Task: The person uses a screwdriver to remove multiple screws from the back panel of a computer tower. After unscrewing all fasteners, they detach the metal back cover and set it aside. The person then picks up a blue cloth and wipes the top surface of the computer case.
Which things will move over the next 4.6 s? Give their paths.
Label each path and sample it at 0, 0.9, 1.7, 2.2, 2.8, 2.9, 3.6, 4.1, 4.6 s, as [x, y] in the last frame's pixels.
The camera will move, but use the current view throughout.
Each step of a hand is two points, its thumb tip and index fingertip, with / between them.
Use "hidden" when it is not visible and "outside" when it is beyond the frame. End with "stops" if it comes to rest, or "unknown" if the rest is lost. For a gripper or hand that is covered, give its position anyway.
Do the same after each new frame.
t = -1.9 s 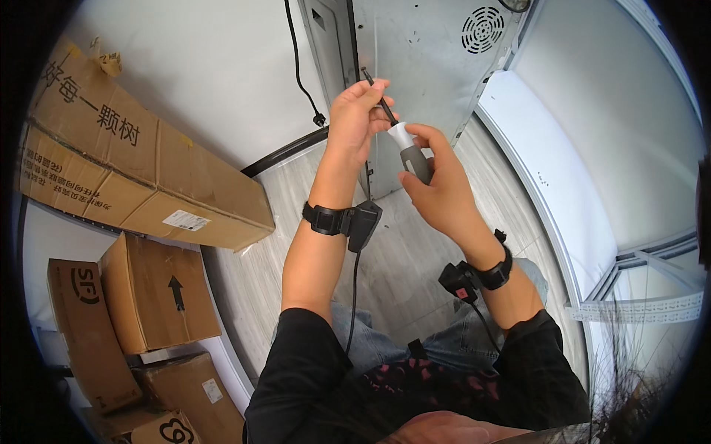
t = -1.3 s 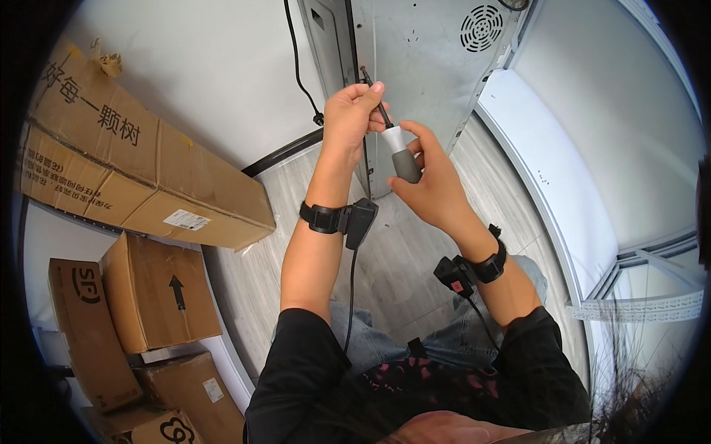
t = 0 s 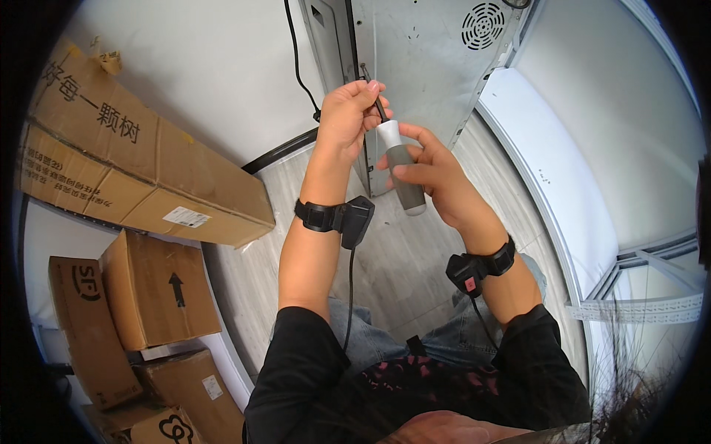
right hand: [392, 170]/[397, 128] [397, 173]/[387, 145] [387, 180]/[388, 154] [390, 174]/[388, 153] [386, 181]/[391, 152] [385, 181]/[392, 151] [385, 189]/[385, 157] [395, 183]/[382, 159] [418, 174]/[382, 153]

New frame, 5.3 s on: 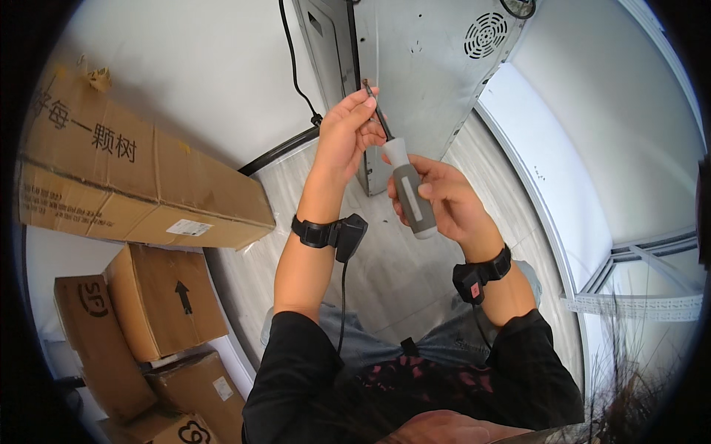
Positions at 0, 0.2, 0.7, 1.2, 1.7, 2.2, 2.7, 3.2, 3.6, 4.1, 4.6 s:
grey-handled screwdriver: [399, 159] [400, 162] [406, 165] [406, 165] [412, 162] [416, 163] [427, 172] [492, 154] [548, 171] [580, 182] [576, 182]
small screw: [364, 81] [369, 83] [374, 87] [375, 88] [376, 90] [374, 89] [376, 103] [456, 100] [513, 136] [529, 183] hidden
left hand: [369, 98]/[378, 92] [378, 103]/[385, 96] [389, 109]/[386, 98] [390, 109]/[387, 100] [377, 92]/[387, 98] [369, 90]/[385, 97] [374, 101]/[386, 105] [452, 97]/[459, 101] [508, 137]/[510, 135] [530, 185]/[528, 183] [525, 185]/[525, 182]
right hand: [424, 189]/[389, 164] [407, 199]/[402, 160] [414, 201]/[416, 169] [414, 193]/[414, 173] [410, 194]/[425, 172] [429, 184]/[427, 172] [441, 193]/[439, 183] [513, 172]/[509, 172] [557, 182]/[552, 183] [584, 191]/[579, 191] [580, 190]/[576, 190]

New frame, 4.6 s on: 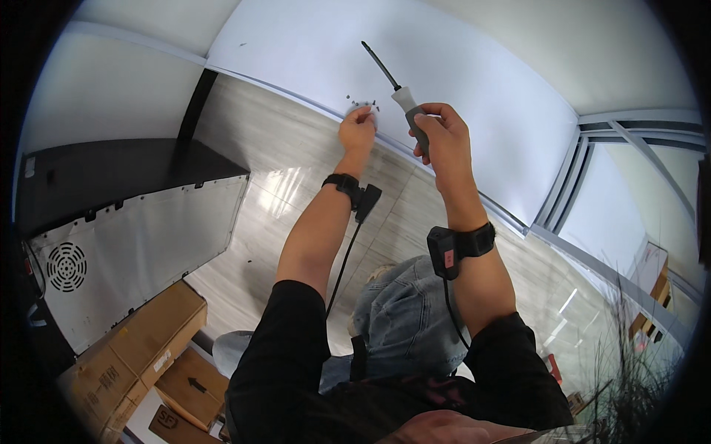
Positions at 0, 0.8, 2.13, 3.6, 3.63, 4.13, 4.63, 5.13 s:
grey-handled screwdriver: [405, 101] [205, 240] [179, 313] [160, 325] [159, 325] [163, 322] stops
left hand: [371, 115]/[369, 109] [200, 230]/[207, 215] [141, 297]/[143, 284] [132, 302]/[131, 291] [132, 302]/[131, 292] [133, 304]/[134, 295] [135, 302]/[133, 292] [135, 300]/[133, 287]
right hand: [419, 115]/[418, 114] [216, 241]/[220, 230] [186, 325]/[186, 315] [155, 342]/[160, 345] [155, 342]/[161, 345] [164, 344]/[163, 320] [170, 359]/[166, 332] [177, 354]/[169, 321]

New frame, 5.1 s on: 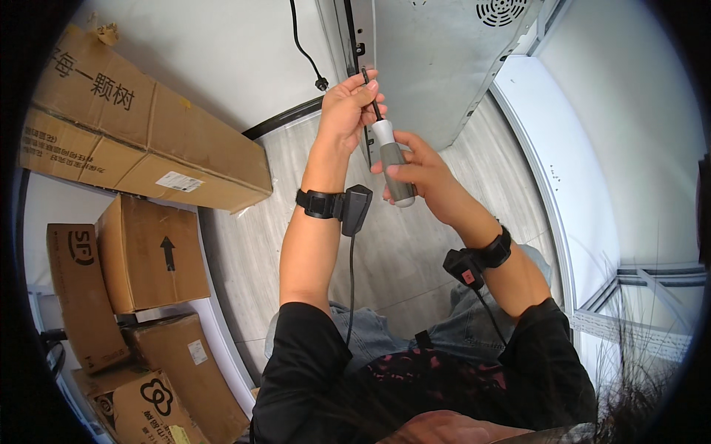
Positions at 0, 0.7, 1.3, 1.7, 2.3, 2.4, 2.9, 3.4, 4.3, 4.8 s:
grey-handled screwdriver: [386, 138] [386, 137] [390, 138] [381, 139] [385, 140] [386, 139] [387, 139] [395, 143] [545, 193] [583, 193]
small screw: [363, 68] [364, 68] [364, 67] [363, 67] [364, 67] [364, 67] [364, 68] [368, 73] [522, 151] [536, 179]
left hand: [375, 82]/[377, 75] [376, 82]/[379, 74] [374, 82]/[377, 74] [373, 83]/[376, 75] [375, 82]/[377, 75] [374, 82]/[378, 75] [371, 85]/[376, 75] [369, 82]/[377, 75] [528, 148]/[530, 149] [539, 180]/[538, 177]
right hand: [388, 170]/[390, 141] [391, 169]/[386, 150] [396, 170]/[389, 146] [390, 179]/[387, 153] [392, 182]/[390, 158] [392, 183]/[392, 155] [395, 181]/[396, 152] [401, 186]/[403, 155] [556, 210]/[553, 204] [586, 209]/[582, 206]

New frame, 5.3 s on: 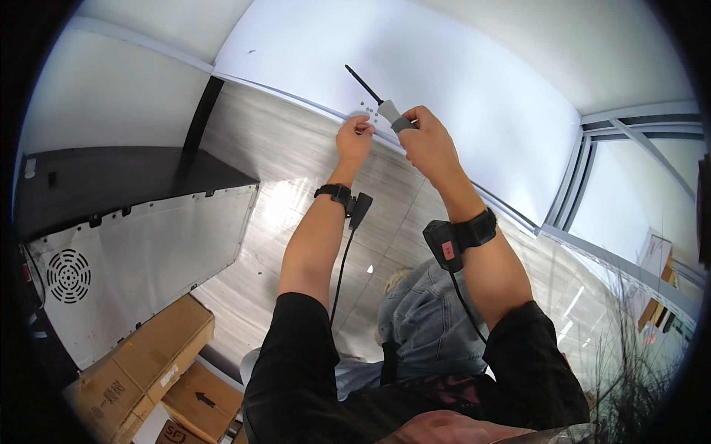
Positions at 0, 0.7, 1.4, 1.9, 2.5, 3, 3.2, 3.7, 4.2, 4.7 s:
grey-handled screwdriver: [389, 111] [221, 272] [198, 316] stops
left hand: [370, 127]/[367, 117] [182, 272]/[189, 257] [164, 293]/[167, 283] stops
right hand: [408, 133]/[406, 121] [244, 280]/[234, 272] [210, 339]/[205, 323] [210, 339]/[204, 325] [209, 340]/[204, 328] [207, 338]/[205, 325] [215, 339]/[213, 319] [221, 342]/[218, 325] [223, 342]/[220, 323] [218, 349]/[217, 327]

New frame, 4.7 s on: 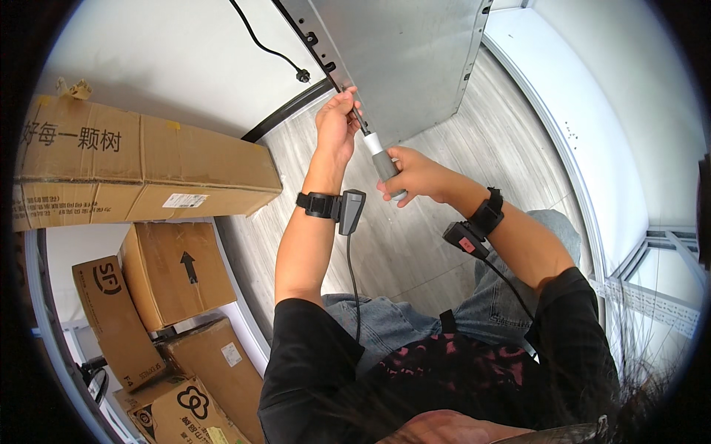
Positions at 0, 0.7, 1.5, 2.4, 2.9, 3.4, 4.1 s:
grey-handled screwdriver: [373, 144] [374, 143] [368, 147] [375, 146] [387, 151] [489, 147] [586, 147]
small screw: [342, 85] [343, 85] [344, 85] [343, 87] [354, 92] [451, 102] [525, 100]
left hand: [349, 91]/[356, 90] [350, 93]/[356, 89] [347, 93]/[354, 89] [344, 97]/[356, 89] [351, 95]/[362, 88] [460, 95]/[468, 98] [538, 98]/[542, 101]
right hand: [379, 190]/[381, 171] [376, 194]/[379, 167] [380, 185]/[382, 171] [383, 188]/[387, 177] [397, 192]/[400, 178] [505, 185]/[504, 179] [596, 170]/[589, 175]

